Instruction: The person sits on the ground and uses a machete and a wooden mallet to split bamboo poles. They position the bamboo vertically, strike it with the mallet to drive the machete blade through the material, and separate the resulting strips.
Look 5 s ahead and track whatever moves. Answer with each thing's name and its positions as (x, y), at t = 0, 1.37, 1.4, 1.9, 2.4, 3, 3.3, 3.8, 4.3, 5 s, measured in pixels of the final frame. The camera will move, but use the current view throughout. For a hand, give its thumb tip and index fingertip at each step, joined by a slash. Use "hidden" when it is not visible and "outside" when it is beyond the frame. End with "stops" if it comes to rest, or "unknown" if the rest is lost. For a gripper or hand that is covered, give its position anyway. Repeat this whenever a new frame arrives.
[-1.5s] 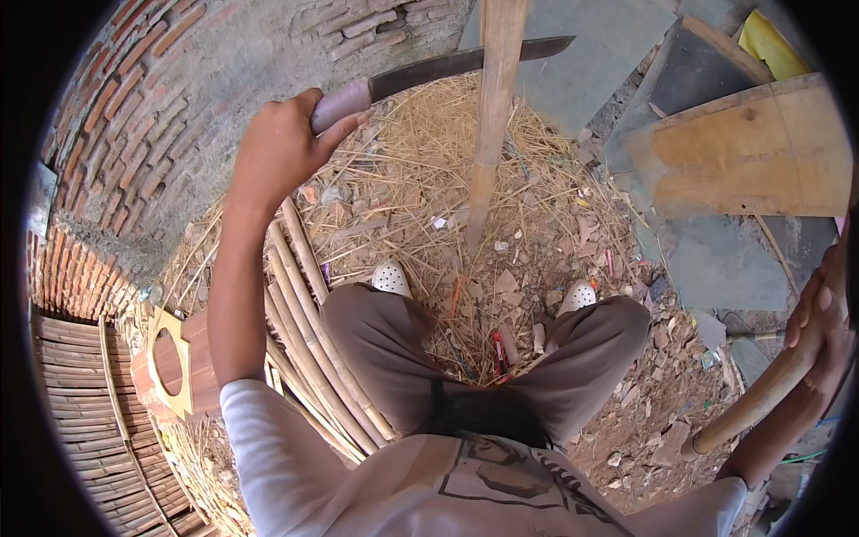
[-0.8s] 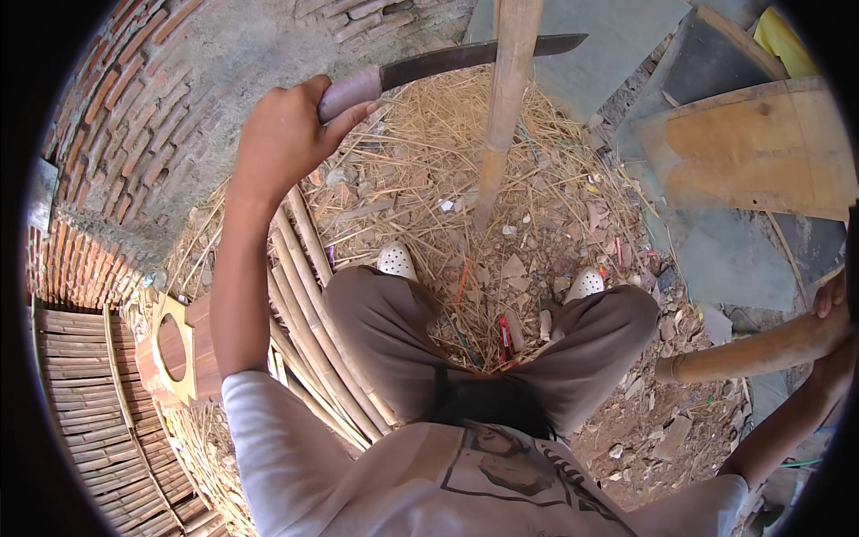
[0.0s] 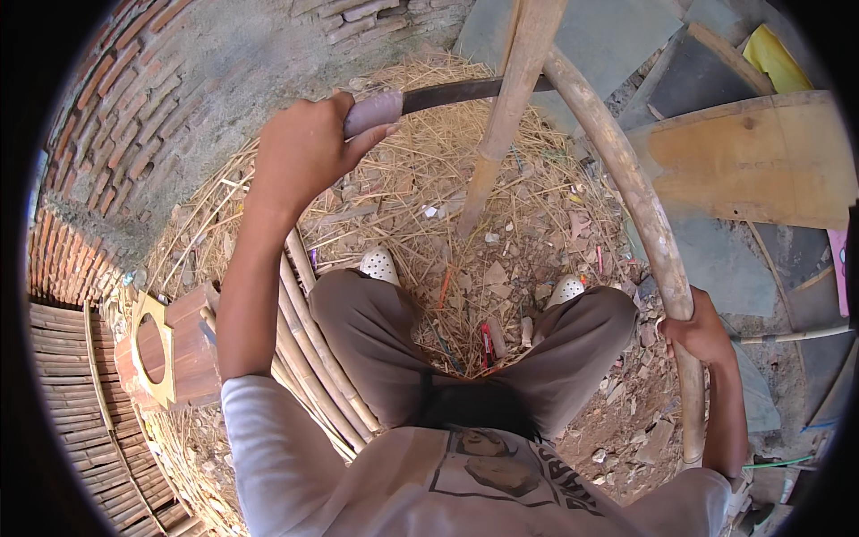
machete with pale purple handle: (443, 94) (433, 96) (433, 95) (442, 96) (434, 100) (450, 105) (438, 108) (443, 104) (443, 106) (444, 118)
long round wooden mallet stick: (654, 228) (816, 333) (804, 306) (800, 298) (787, 320) (795, 299) (686, 216) (643, 221) (637, 222) (716, 168)
partly split bamboo pole: (503, 121) (486, 131) (486, 131) (488, 132) (485, 135) (502, 132) (488, 130) (497, 120) (491, 124) (492, 131)
left hand: (383, 128)/(342, 121) (386, 131)/(347, 127) (385, 132)/(346, 128) (395, 130)/(357, 128) (390, 139)/(350, 136) (404, 137)/(360, 134) (399, 139)/(361, 136) (400, 137)/(362, 133) (401, 136)/(365, 133) (403, 152)/(368, 147)
right hand: (668, 319)/(669, 289) (785, 301)/(791, 274) (772, 293)/(779, 269) (798, 260)/(800, 237) (806, 261)/(805, 233) (786, 261)/(786, 240) (689, 308)/(697, 285) (661, 320)/(666, 292) (660, 304)/(666, 281) (715, 281)/(722, 258)

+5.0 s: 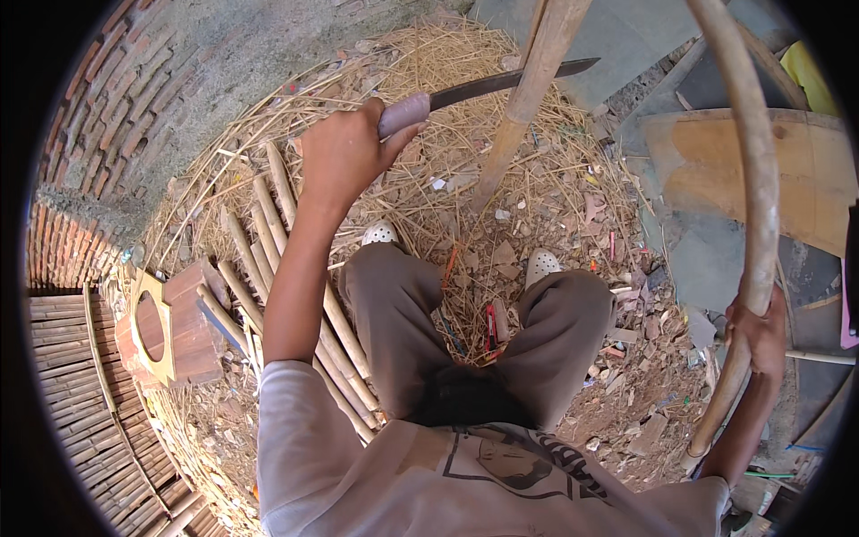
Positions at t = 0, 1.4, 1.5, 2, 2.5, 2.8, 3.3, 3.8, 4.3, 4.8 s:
machete with pale purple handle: (464, 91) (460, 93) (460, 92) (452, 98) (475, 97) (463, 90) (492, 95) stops
long round wooden mallet stick: (761, 188) (784, 310) (648, 241) (650, 239) (716, 225) (814, 307) (799, 223) (694, 217) (648, 227) (644, 239)
partly split bamboo pole: (521, 110) (520, 109) (519, 108) (514, 107) (533, 111) (522, 109) (540, 117) (543, 110) (550, 106) (548, 113)
left hand: (415, 129)/(374, 122) (412, 130)/(371, 126) (411, 127)/(368, 124) (400, 139)/(360, 136) (420, 132)/(379, 125) (414, 126)/(373, 118) (446, 124)/(406, 113) (436, 117)/(396, 105) stops
right hand: (741, 310)/(751, 285) (729, 328)/(740, 310) (661, 344)/(669, 323) (668, 344)/(675, 323) (674, 340)/(689, 316) (758, 346)/(770, 317) (753, 317)/(758, 296) (691, 330)/(698, 303) (649, 327)/(653, 309) (661, 323)/(666, 309)

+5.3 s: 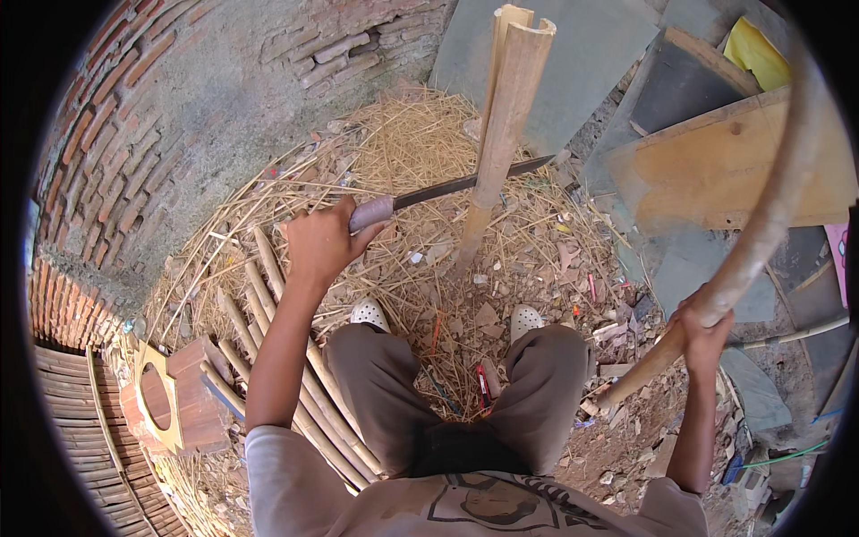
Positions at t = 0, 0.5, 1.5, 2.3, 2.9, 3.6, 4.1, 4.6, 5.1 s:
machete with pale purple handle: (432, 192) (424, 194) (420, 204) (441, 195) (455, 175) (444, 169) (423, 169) stops
long round wooden mallet stick: (762, 235) (804, 344) (761, 210) (780, 322) (799, 308) (773, 373) (785, 220) (519, 325) (505, 309)
partly split bamboo pole: (494, 164) (487, 159) (481, 166) (505, 163) (507, 170) (497, 179) (475, 171) (488, 153) (483, 147)
left hand: (380, 223)/(349, 218) (372, 226)/(340, 222) (368, 234)/(334, 234) (390, 228)/(354, 223) (407, 204)/(385, 184) (382, 185)/(375, 174) (364, 191)/(359, 181) (359, 198)/(353, 186) (351, 195)/(346, 187)
right hand: (679, 323)/(686, 306) (759, 326)/(770, 299) (701, 345)/(712, 320) (712, 315)/(728, 301) (681, 393)/(697, 363) (705, 365)/(723, 338) (749, 204)/(743, 164) (541, 457)/(534, 412) (525, 435)/(524, 429)

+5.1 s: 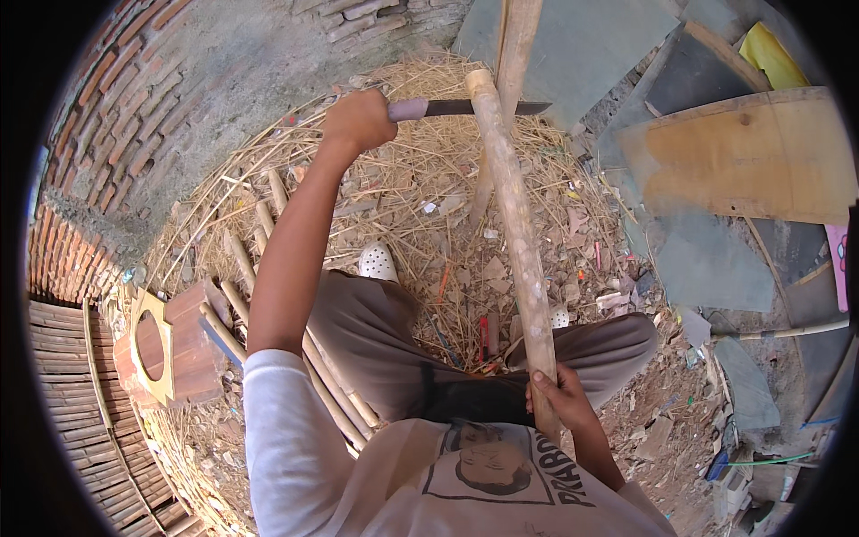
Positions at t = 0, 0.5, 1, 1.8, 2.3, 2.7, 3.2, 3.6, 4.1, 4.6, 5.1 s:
machete with pale purple handle: (448, 107) (449, 107) (452, 108) (446, 120) (459, 126) (463, 126) (446, 118) (461, 116) (468, 119) (469, 120) (475, 123)
long round wooden mallet stick: (521, 242) (647, 210) (633, 215) (774, 295) (758, 316) (716, 249) (679, 211) (627, 249) (672, 244) (623, 248) (609, 254)
partly split bamboo pole: (509, 91) (501, 119) (506, 117) (497, 127) (501, 138) (506, 136) (493, 128) (502, 136) (508, 135) stops
left hand: (381, 123)/(375, 117) (383, 124)/(377, 118) (384, 125)/(378, 119) (383, 139)/(378, 132) (402, 149)/(394, 140) (404, 150)/(397, 141) (388, 145)/(381, 139) (408, 136)/(401, 129) (413, 138)/(405, 130) (417, 147)/(409, 138) (426, 151)/(418, 143)
right hand: (536, 371)/(533, 369) (594, 350)/(602, 340) (589, 360)/(596, 340) (663, 366)/(670, 338) (676, 350)/(692, 322) (657, 367)/(662, 344) (649, 293)/(649, 271) (633, 373)/(632, 345) (661, 366)/(663, 338) (633, 374)/(636, 351) (623, 367)/(624, 345)

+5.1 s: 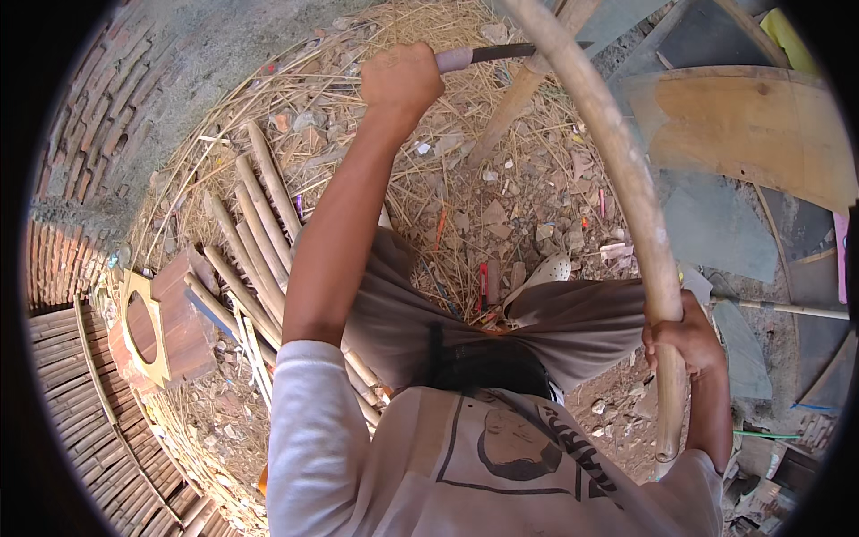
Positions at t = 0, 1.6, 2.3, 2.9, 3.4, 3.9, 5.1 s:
machete with pale purple handle: (491, 52) (462, 50) (476, 50) (474, 52) (476, 54) (471, 67) (466, 78)
long round wooden mallet stick: (642, 208) (723, 170) (619, 190) (649, 189) (626, 192) (611, 195) (786, 289)
partly split bamboo pole: (530, 75) (513, 53) (535, 59) (532, 63) (536, 63) (528, 66) (520, 61)
left hand: (433, 81)/(424, 72) (389, 81)/(377, 77) (410, 71)/(402, 65) (401, 74)/(394, 69) (399, 70)/(389, 65) (411, 88)/(403, 85) (396, 105)/(389, 103)
right hand: (651, 334)/(651, 310) (694, 243)/(696, 230) (641, 271)/(646, 257) (649, 289)/(653, 272) (630, 293)/(631, 276) (622, 272)/(624, 259) (732, 265)/(741, 251)

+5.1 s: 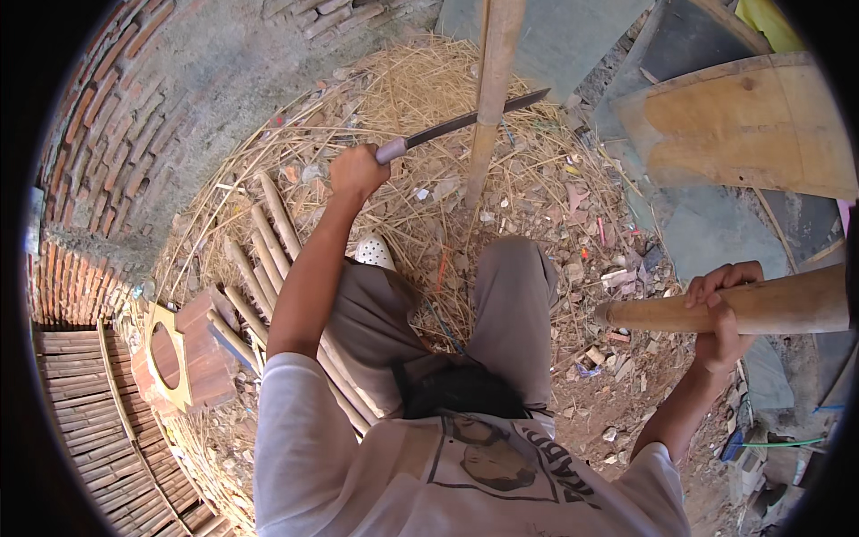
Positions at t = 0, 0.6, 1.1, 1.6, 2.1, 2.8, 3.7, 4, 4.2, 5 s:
machete with pale purple handle: (440, 130) (432, 140) (474, 167) (490, 172) (505, 171) (503, 156) (470, 210) stops
long round wooden mallet stick: (765, 306) (612, 309) (569, 380) hidden hidden hidden hidden hidden hidden hidden
partly split bamboo pole: (491, 105) (481, 92) (483, 79) (492, 85) (485, 106) (467, 132) (496, 103) (490, 112) (486, 109) (481, 103)
left hand: (382, 161)/(376, 159) (386, 174)/(376, 170) (493, 206)/(488, 214) (475, 198)/(466, 186) outside outside (545, 37)/outside (538, 40)/(529, 9) (516, 32)/outside (495, 39)/(473, 10)
right hand: (703, 288)/(716, 270) (586, 379)/(597, 373) (595, 368)/(608, 362) (492, 216)/(486, 226) (517, 225)/(526, 232) (544, 189)/(556, 192) (531, 77)/(571, 39) (509, 14)/outside (505, 8)/outside (504, 24)/outside

